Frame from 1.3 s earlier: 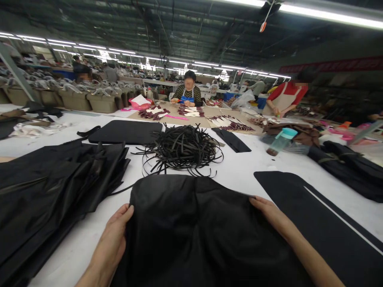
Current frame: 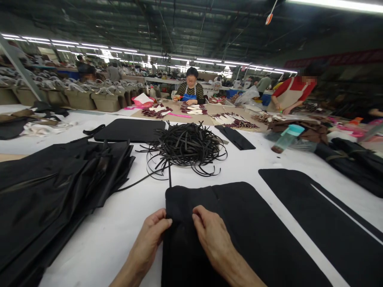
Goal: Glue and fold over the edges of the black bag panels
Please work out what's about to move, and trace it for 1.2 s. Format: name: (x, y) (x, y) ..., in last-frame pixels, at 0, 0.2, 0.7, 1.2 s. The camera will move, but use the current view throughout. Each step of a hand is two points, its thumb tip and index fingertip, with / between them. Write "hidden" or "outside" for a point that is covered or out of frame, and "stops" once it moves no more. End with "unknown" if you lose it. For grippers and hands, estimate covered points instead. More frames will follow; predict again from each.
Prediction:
black bag panel: (224, 238) (216, 235) (215, 229) (219, 233)
left hand: (173, 217)/(175, 219) (156, 211)/(150, 201) (169, 203)/(163, 195) (181, 201)/(179, 189)
right hand: (195, 215)/(191, 220) (225, 207)/(223, 208) (238, 208)/(238, 199) (246, 227)/(245, 214)

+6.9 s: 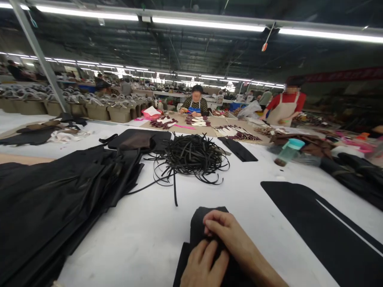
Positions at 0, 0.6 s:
black bag panel: (206, 247) (233, 263)
left hand: (223, 273)/(225, 249) outside/(243, 262)
right hand: (206, 222)/(204, 227) (223, 237)/(221, 242)

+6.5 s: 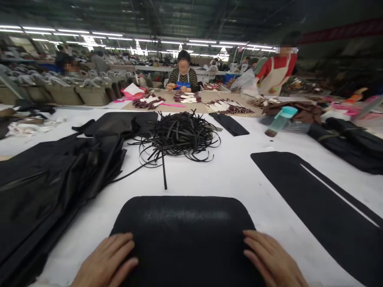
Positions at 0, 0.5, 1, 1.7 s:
black bag panel: (187, 243) (175, 243) (177, 234) (181, 237)
right hand: (248, 253)/(243, 239) (191, 201)/(189, 192) (186, 193)/(188, 197) (205, 202)/(210, 205)

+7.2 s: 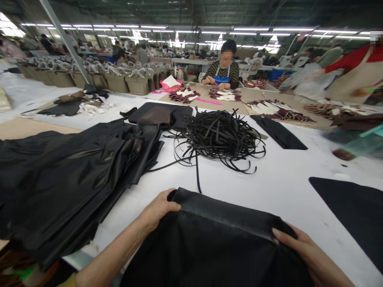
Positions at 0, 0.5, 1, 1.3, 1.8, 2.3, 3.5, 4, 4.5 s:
black bag panel: (215, 247) (213, 253) (216, 259) stops
thin black strip: (197, 171) (197, 171) (197, 171) (197, 171) (197, 171) (190, 168) (233, 234) (225, 229) (228, 226)
thin black strip: (166, 165) (166, 165) (166, 165) (178, 163) (173, 175) (159, 178) (163, 200) stops
left hand: (182, 208)/(184, 198) (162, 197)/(170, 188) (167, 172)/(172, 170) (177, 170)/(174, 167) (179, 173)/(178, 178) (172, 166)/(172, 175) (179, 218)/(170, 228) unknown
right hand: (273, 229)/(264, 222) (277, 225)/(275, 217) (226, 208)/(219, 196) (212, 198)/(205, 194) (222, 203)/(219, 201) (182, 205)/(177, 193) (277, 247)/(281, 264) (277, 249)/(276, 261) (275, 244)/(278, 259)

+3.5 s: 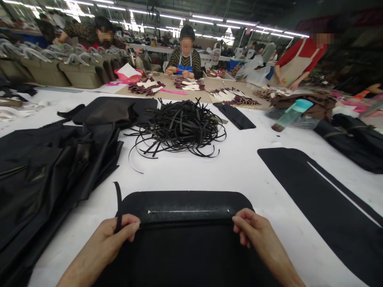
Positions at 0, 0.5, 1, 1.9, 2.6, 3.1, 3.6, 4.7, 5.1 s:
thin black strip: (186, 223) (185, 218) (186, 217) (190, 216) (188, 216) (185, 215) (186, 216) (189, 215) (189, 215)
thin black strip: (119, 209) (125, 207) (129, 205) (134, 205) (125, 208) hidden hidden (190, 230) (191, 207)
right hand: (233, 215)/(237, 227) (235, 215)/(235, 225) (234, 212)/(236, 223) (231, 213)/(234, 224) (237, 213)/(235, 213) (200, 234)/(188, 217) (232, 234)/(217, 217) (230, 224)/(233, 236) (230, 204)/(233, 215)

